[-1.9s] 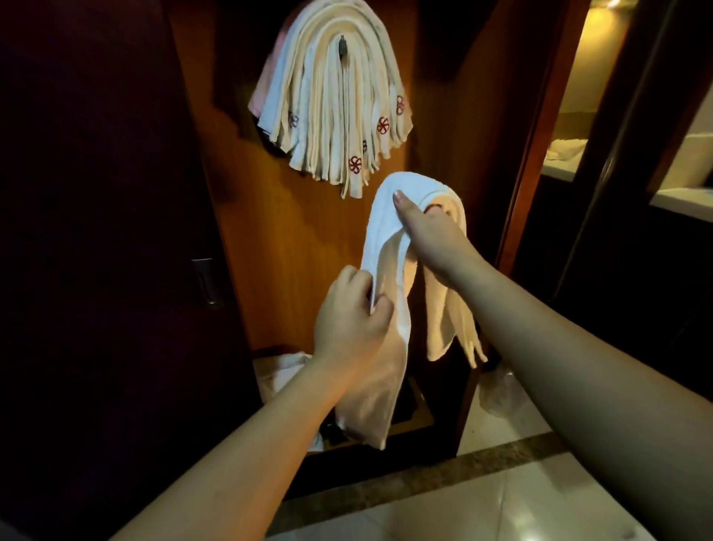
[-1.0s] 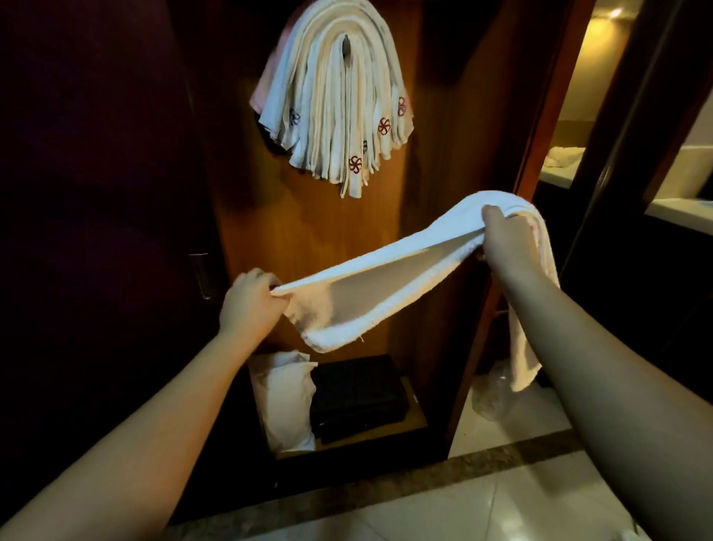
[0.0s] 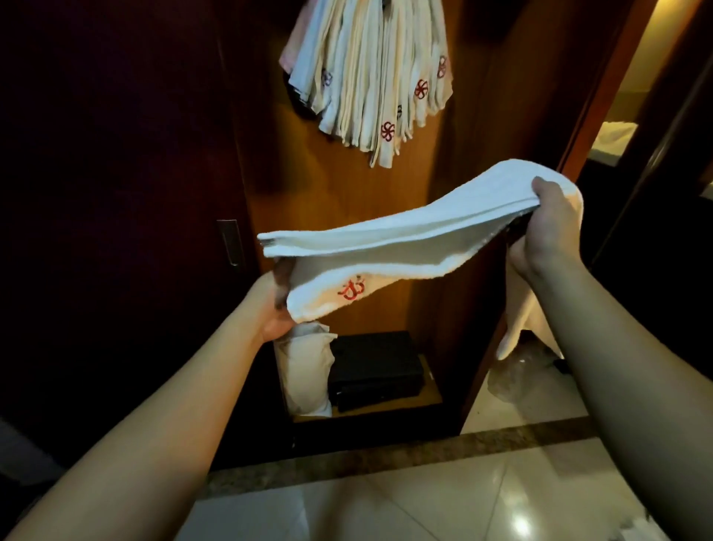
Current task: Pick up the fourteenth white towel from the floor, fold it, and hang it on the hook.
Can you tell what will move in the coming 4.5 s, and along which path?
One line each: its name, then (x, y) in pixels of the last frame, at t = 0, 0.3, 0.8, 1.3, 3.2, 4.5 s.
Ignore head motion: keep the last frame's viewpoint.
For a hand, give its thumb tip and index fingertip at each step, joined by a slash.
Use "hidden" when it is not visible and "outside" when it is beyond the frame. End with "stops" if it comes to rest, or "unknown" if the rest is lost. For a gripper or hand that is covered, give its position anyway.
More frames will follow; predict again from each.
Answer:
white towel with red flower: (507, 187) (507, 181) (486, 191) (477, 212) (446, 117) outside
left hand: (307, 252)/(324, 259) (292, 271)/(301, 262) (289, 292)/(320, 287) (316, 315)/(334, 322) (394, 134)/(396, 140) outside
right hand: (531, 181)/(528, 186) (539, 179)/(540, 184) (515, 191)/(511, 195) (503, 204)/(495, 209) (450, 118)/(436, 135) outside

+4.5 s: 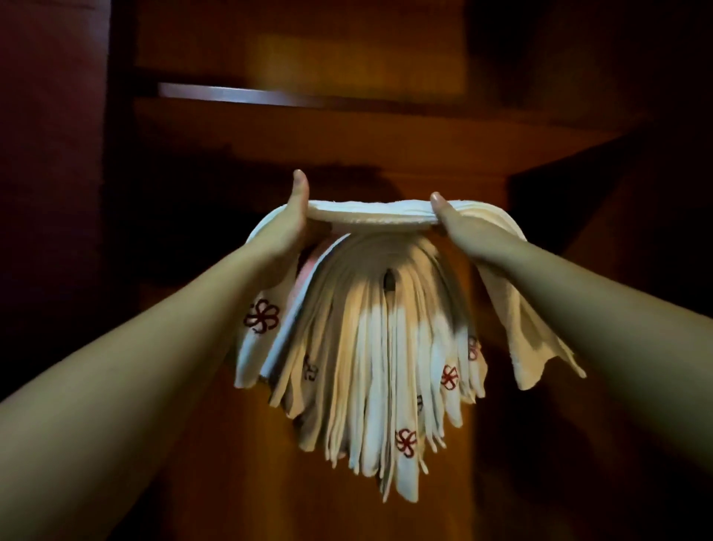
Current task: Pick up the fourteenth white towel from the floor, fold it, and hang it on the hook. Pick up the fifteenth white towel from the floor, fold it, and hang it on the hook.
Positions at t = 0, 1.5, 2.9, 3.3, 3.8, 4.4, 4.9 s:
white towel with red flower: (373, 211) (386, 229) (261, 386) hidden hidden hidden hidden
left hand: (302, 176)/(353, 214) (294, 311)/(306, 314) outside unknown
right hand: (432, 191)/(431, 216) (460, 288)/(443, 298) outside unknown

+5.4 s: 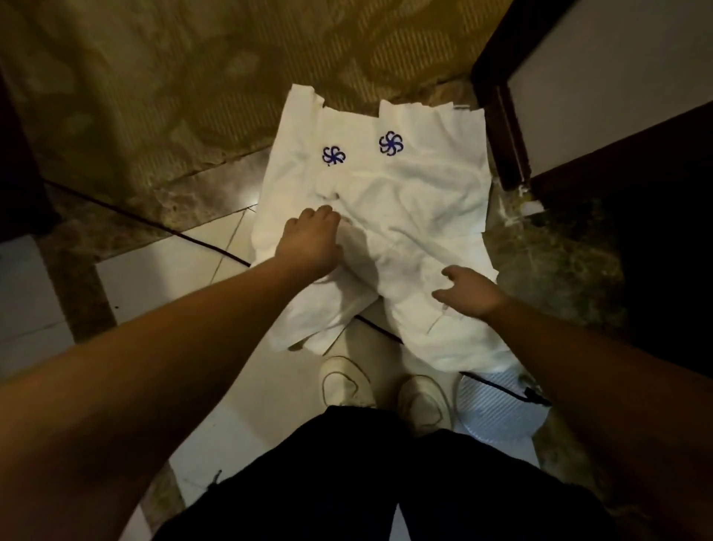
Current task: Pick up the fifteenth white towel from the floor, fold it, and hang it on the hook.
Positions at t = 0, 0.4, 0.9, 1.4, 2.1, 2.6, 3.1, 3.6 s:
white towel with blue flower: (399, 262) (393, 269) (401, 329) hidden hidden hidden hidden hidden
left hand: (338, 244)/(334, 220) (332, 250)/(325, 241) (285, 303)/(285, 308) unknown
right hand: (433, 296)/(445, 273) (436, 301)/(444, 298) (505, 350)/(521, 348) unknown

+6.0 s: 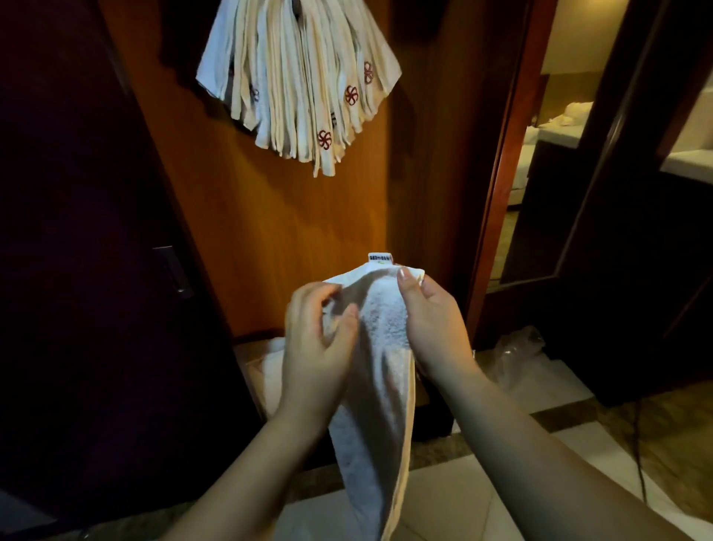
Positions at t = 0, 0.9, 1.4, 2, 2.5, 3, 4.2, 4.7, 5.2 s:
white towel with blue flower: (377, 407) (393, 379) (378, 357) (399, 389) (367, 406) (386, 431) (399, 410) (427, 374) (395, 312)
left hand: (354, 304)/(348, 287) (318, 277)/(310, 269) (318, 246)/(329, 257) (327, 261)/(336, 273) (329, 303)/(344, 311) (346, 366)/(361, 362) (390, 336)/(379, 307) (408, 250)/(410, 244) (384, 169)/(378, 165)
right hand: (400, 266)/(378, 286) (467, 241)/(443, 248) (491, 184)/(457, 195) (474, 220)/(450, 227) (449, 320)/(422, 314) (410, 364)/(395, 368) (409, 292)/(389, 274) (467, 290)/(417, 310) (403, 344)/(408, 333)

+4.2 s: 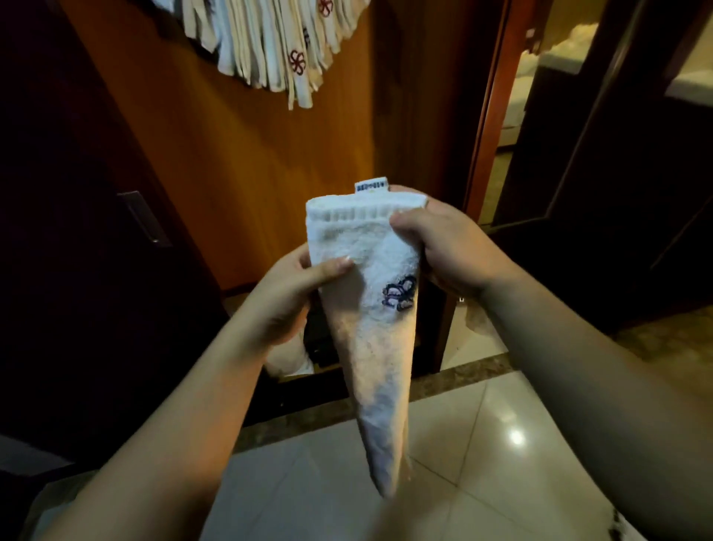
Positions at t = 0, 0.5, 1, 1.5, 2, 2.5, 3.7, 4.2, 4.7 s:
white towel with blue flower: (377, 340) (408, 305) (374, 244) (378, 258) (382, 298) (375, 234) (423, 25) outside outside
left hand: (363, 263)/(356, 239) (384, 170)/(387, 165) (355, 74)/(349, 71) (320, 53)/(319, 50) (302, 124)/(287, 132) (307, 208)/(317, 222) (366, 191)/(338, 174) (370, 170)/(348, 137) (274, 201)/(272, 192)
right hand: (386, 218)/(364, 200) (452, 218)/(399, 244) (384, 278)/(390, 268) (393, 307)/(380, 296) (414, 304)/(370, 297) (393, 197)/(358, 191) (420, 3)/(412, 14) outside outside

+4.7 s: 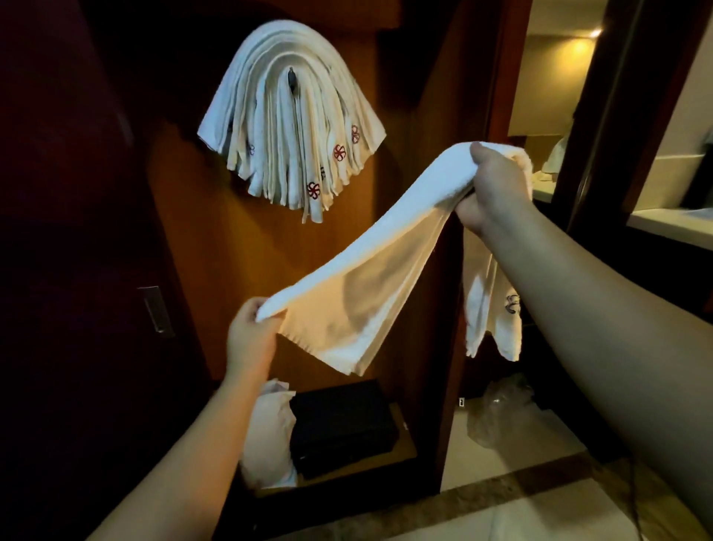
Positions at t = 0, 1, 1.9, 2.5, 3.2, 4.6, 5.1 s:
white towel with blue flower: (459, 173) (442, 194) (384, 174) (299, 117) (261, 106) (285, 16) (285, 15)
left hand: (280, 311)/(280, 304) (244, 332)/(287, 332) (312, 378)/(320, 375) (270, 192)/(301, 191) (211, 104)/(238, 123) (230, 7)/(253, 30) (182, 63)/(205, 89)
right hand: (460, 146)/(472, 164) (470, 179)/(468, 177) (374, 164)/(375, 172) (280, 126)/(286, 142) (290, 86)/(302, 110) (333, 20)/(335, 35) (381, 58)/(364, 80)

